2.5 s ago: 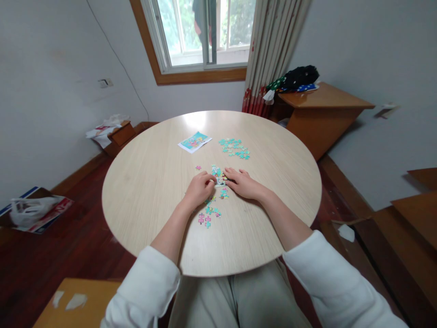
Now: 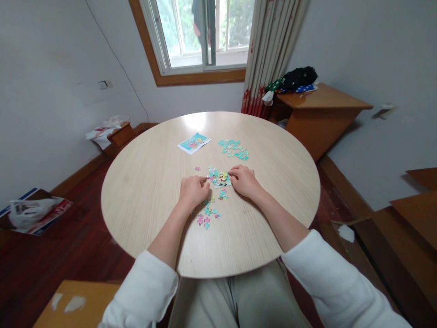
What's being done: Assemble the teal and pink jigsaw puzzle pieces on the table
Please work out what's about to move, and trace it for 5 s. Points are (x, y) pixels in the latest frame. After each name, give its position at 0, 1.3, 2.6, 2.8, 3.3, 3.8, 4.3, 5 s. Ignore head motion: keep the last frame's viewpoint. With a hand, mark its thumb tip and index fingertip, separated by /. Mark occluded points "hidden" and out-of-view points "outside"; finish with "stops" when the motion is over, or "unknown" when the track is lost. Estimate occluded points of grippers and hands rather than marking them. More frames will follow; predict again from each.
left hand: (205, 183)/(208, 189) (202, 183)/(208, 183) (189, 173)/(195, 173) (175, 169)/(184, 169) (174, 169)/(181, 172) (169, 170)/(176, 171) (172, 171)/(178, 171) (182, 169)/(187, 172)
right hand: (232, 176)/(225, 176) (231, 176)/(225, 176) (232, 176)/(225, 174) (232, 176)/(226, 174) (233, 176)/(228, 174) (233, 175)/(228, 174) (233, 175)/(228, 174) (227, 165)/(222, 163)

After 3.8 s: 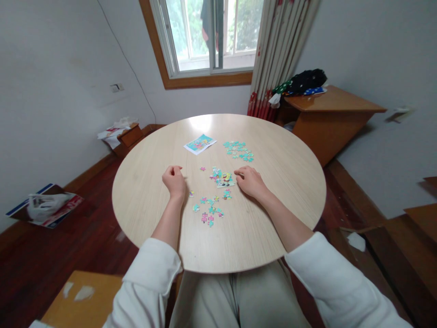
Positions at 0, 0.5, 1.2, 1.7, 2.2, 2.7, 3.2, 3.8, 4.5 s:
left hand: (176, 169)/(182, 170) (178, 170)/(184, 170) (188, 169)/(193, 171) (189, 169)/(193, 170) (190, 169)/(192, 167) (194, 168)/(196, 168) (196, 172)/(197, 169) stops
right hand: (238, 176)/(233, 175) (238, 176)/(233, 174) (232, 166)/(227, 164) (231, 158)/(226, 159) (232, 157)/(227, 160) (228, 161)/(224, 164) (227, 163)/(222, 166) (224, 168)/(220, 170) (223, 168)/(219, 171)

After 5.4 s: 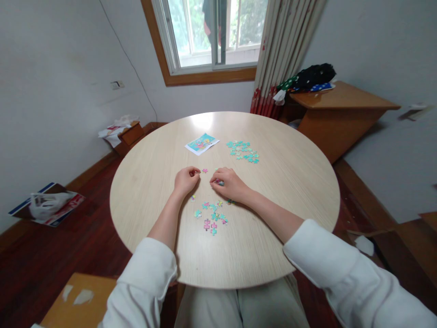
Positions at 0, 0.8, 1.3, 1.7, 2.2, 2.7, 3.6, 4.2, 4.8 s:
right hand: (213, 184)/(210, 186) (213, 187)/(208, 190) (209, 188)/(205, 190) (205, 194)/(203, 196) (206, 194)/(204, 196) (206, 194)/(205, 197) (219, 223)/(218, 217) (210, 213)/(210, 208) (199, 218)/(196, 215)

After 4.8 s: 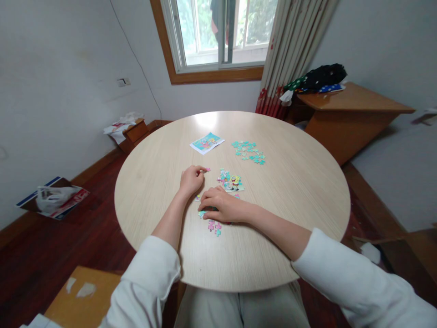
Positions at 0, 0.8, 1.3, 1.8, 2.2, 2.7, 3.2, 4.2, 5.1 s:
teal jigsaw piece: (202, 214) (207, 197) (217, 177) (219, 175) stops
left hand: (201, 173)/(207, 171) (201, 174)/(207, 171) (213, 168)/(211, 174) (220, 173)/(214, 182) (219, 172)/(214, 180) (217, 171)/(217, 177) (218, 173)/(217, 174) stops
right hand: (203, 217)/(199, 214) (206, 200)/(206, 198) (217, 176)/(216, 175) (221, 172)/(217, 172) (222, 171)/(218, 171) (220, 171)/(219, 173) stops

